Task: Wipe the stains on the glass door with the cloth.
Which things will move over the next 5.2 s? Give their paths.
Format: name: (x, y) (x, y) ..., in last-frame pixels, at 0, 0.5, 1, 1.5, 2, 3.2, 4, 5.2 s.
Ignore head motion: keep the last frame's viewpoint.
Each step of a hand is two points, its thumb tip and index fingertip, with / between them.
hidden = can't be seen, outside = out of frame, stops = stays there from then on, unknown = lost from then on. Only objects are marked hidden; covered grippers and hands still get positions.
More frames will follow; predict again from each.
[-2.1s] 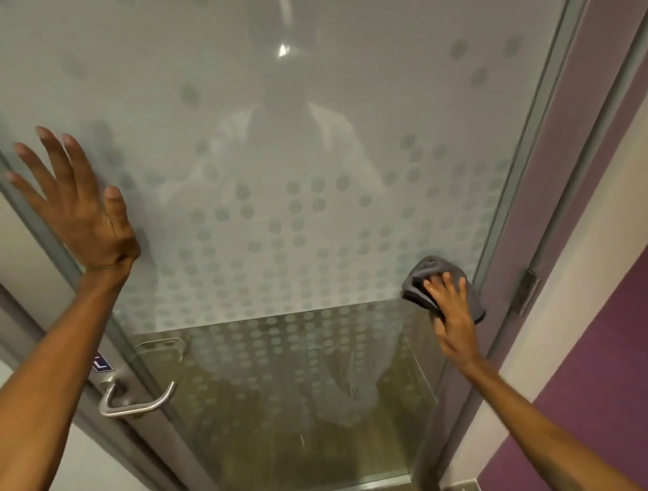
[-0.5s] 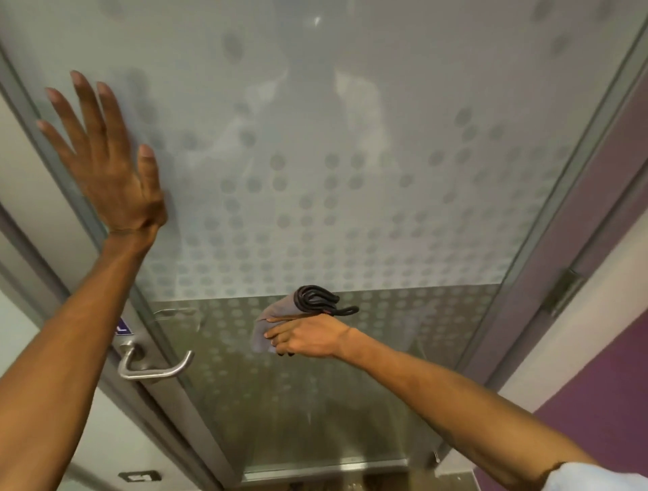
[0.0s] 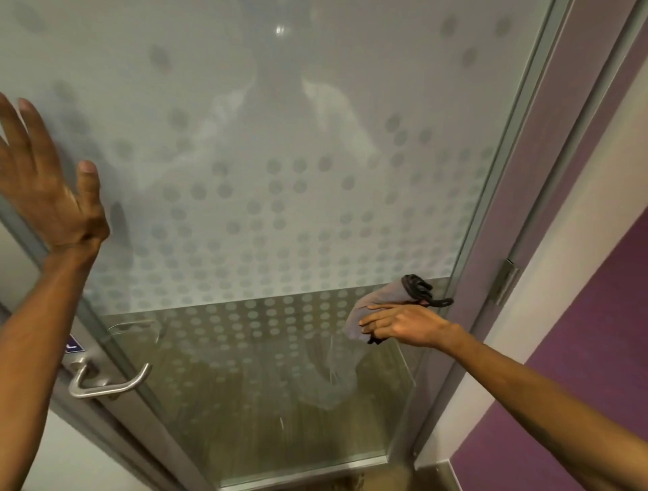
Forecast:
gray cleaning cloth: (309, 326) (357, 334) (237, 329) (195, 344) (258, 346) (364, 322) (426, 203) (82, 252)

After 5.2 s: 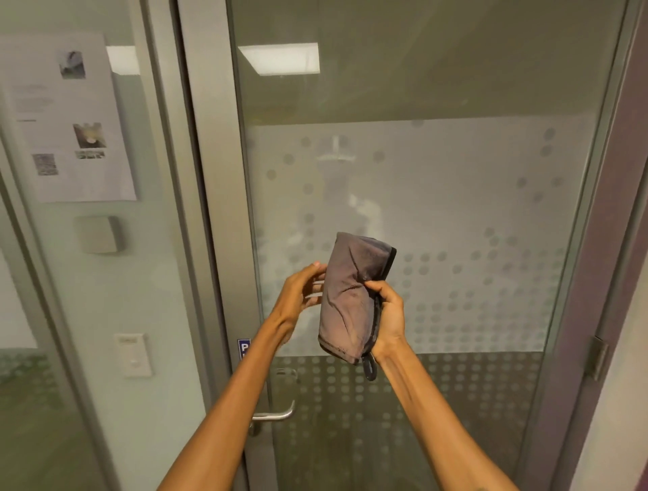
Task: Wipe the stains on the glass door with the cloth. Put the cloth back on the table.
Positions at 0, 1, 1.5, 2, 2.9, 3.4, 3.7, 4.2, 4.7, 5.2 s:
gray cleaning cloth: (353, 296) (317, 410) outside hidden hidden hidden hidden hidden hidden hidden
left hand: (318, 265)/(336, 270) (312, 356)/(314, 347) outside unknown
right hand: (357, 287)/(346, 284) (318, 351)/(315, 335) (176, 432)/(177, 410) outside unknown

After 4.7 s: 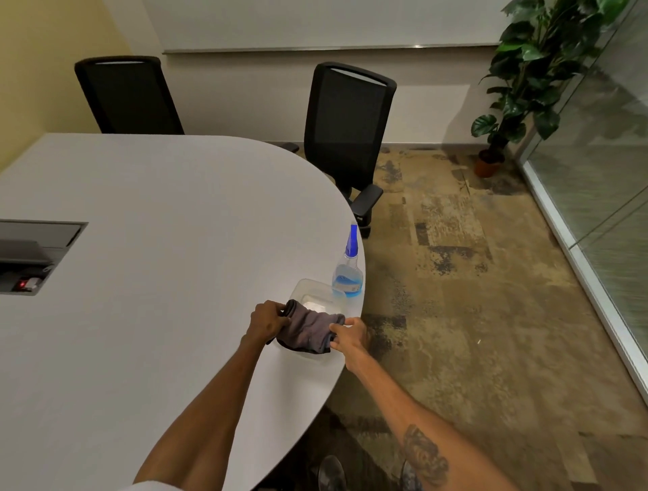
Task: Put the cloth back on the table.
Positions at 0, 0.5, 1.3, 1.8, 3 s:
spray bottle with blue nozzle: (348, 268) (348, 268) (346, 268) (326, 247) (321, 292)
left hand: (286, 321)/(290, 309) (282, 319)/(284, 311) (274, 326)/(278, 318) (280, 332)/(277, 320) (285, 329)/(282, 315)
right hand: (332, 328)/(342, 323) (343, 321)/(344, 330) (344, 259)/(351, 253) (319, 228)/(330, 228) (313, 284)/(322, 277)

